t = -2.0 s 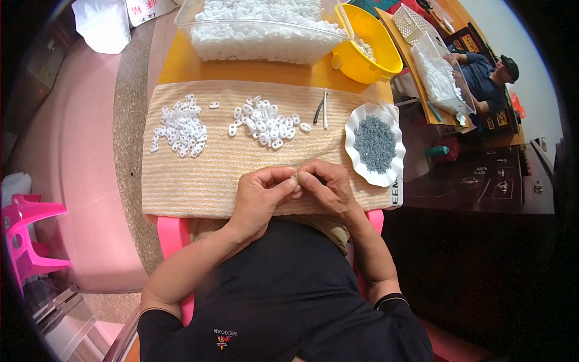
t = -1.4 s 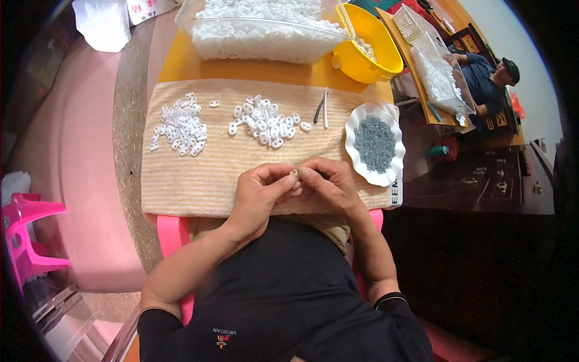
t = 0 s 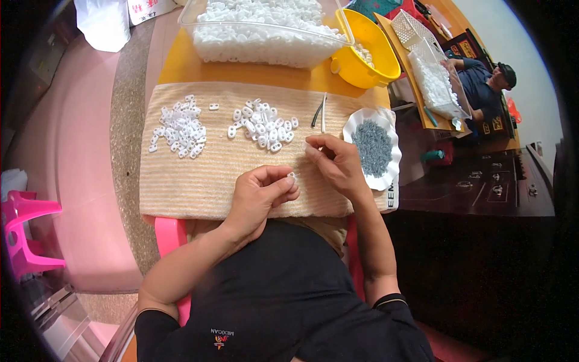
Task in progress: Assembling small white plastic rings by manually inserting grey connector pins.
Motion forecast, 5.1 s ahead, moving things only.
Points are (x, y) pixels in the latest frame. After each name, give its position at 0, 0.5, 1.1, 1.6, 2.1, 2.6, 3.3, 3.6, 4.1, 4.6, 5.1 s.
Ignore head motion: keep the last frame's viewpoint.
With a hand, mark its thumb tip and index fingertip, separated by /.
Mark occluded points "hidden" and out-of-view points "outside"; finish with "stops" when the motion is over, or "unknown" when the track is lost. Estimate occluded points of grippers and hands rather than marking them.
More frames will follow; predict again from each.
white oval plastic shell: (308, 145) (304, 157) (309, 162) (304, 163) (298, 170) (300, 169) (303, 169) (303, 170) (300, 172) stops
right hand: (312, 150)/(311, 143) (308, 161)/(306, 153) (312, 163)/(304, 153) (307, 167)/(301, 156) (302, 174)/(293, 162) (303, 177)/(297, 161) (306, 176)/(299, 161) (307, 177)/(300, 161) (304, 180)/(296, 164) stops

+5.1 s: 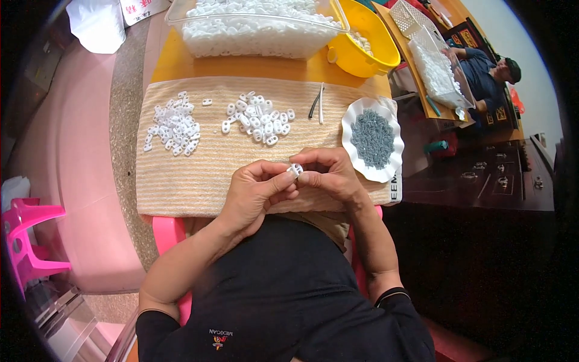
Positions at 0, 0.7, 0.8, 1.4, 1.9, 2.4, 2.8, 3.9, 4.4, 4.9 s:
white plastic two-hole insert: (292, 171) (293, 176) (293, 177) (289, 180) (293, 174) (395, 41) hidden hidden hidden hidden
white oval plastic shell: (297, 169) (298, 174) (298, 175) (292, 179) (295, 173) (396, 41) hidden hidden hidden hidden
white oval plastic shell: (290, 115) (290, 115) (290, 115) (290, 115) (290, 115) (290, 115) (290, 115) (279, 122) (294, 126) (294, 126)
left hand: (287, 173)/(288, 170) (289, 177)/(286, 177) (289, 178)/(286, 177) (285, 181)/(282, 181) (287, 177)/(287, 178) (292, 176)/(289, 176) (290, 175)/(289, 173) (291, 175)/(289, 175) (295, 176)/(297, 168) (295, 180)/(295, 164)
right hand: (301, 178)/(291, 161) (302, 185)/(292, 166) (302, 186)/(293, 166) (294, 190)/(287, 173) (297, 181)/(295, 171) (395, 53)/(398, 45) (298, 122)/(295, 107) (272, 125)/(271, 117) (208, 149)/(202, 144) (204, 150)/(203, 146)

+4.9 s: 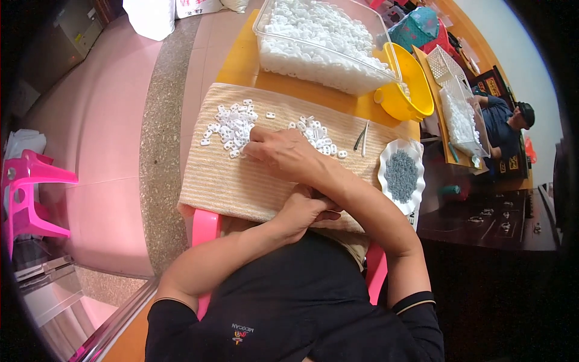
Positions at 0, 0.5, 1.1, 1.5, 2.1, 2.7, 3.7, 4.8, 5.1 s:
small bunch of white plastic inserts: (246, 147) (246, 150) (243, 141) (244, 142) (362, 139) (348, 134) stops
left hand: (337, 200)/(338, 187) (337, 198)/(337, 187) (338, 199)/(340, 192) (338, 199)/(338, 193) (338, 197)/(335, 197) (338, 197)/(336, 196) (337, 198)/(335, 196) (343, 197)/(339, 196) (340, 188)/(338, 185)
right hand: (259, 158)/(258, 154) (251, 159)/(245, 139) (251, 146)/(251, 139) (254, 145)/(248, 139) (355, 142)/(354, 137) (347, 136)/(345, 129) (355, 147)/(356, 136) (366, 149)/(364, 145) (352, 181)/(348, 180)

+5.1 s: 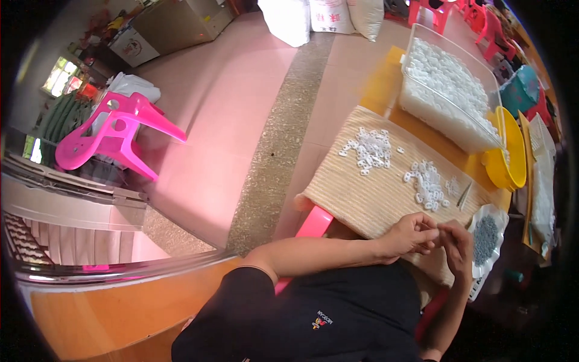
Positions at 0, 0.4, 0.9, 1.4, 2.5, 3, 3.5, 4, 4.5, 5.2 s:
left hand: (436, 232)/(435, 230) (435, 239)/(434, 238) (436, 245)/(436, 240) (431, 239)/(432, 235) (430, 240)/(428, 243) stops
right hand: (445, 230)/(443, 228) (437, 244)/(437, 241) (442, 241)/(441, 240) (435, 245)/(434, 240) (480, 236)/(483, 233) (478, 232)/(478, 230) (478, 234)/(478, 232) (481, 234)/(484, 231) stops

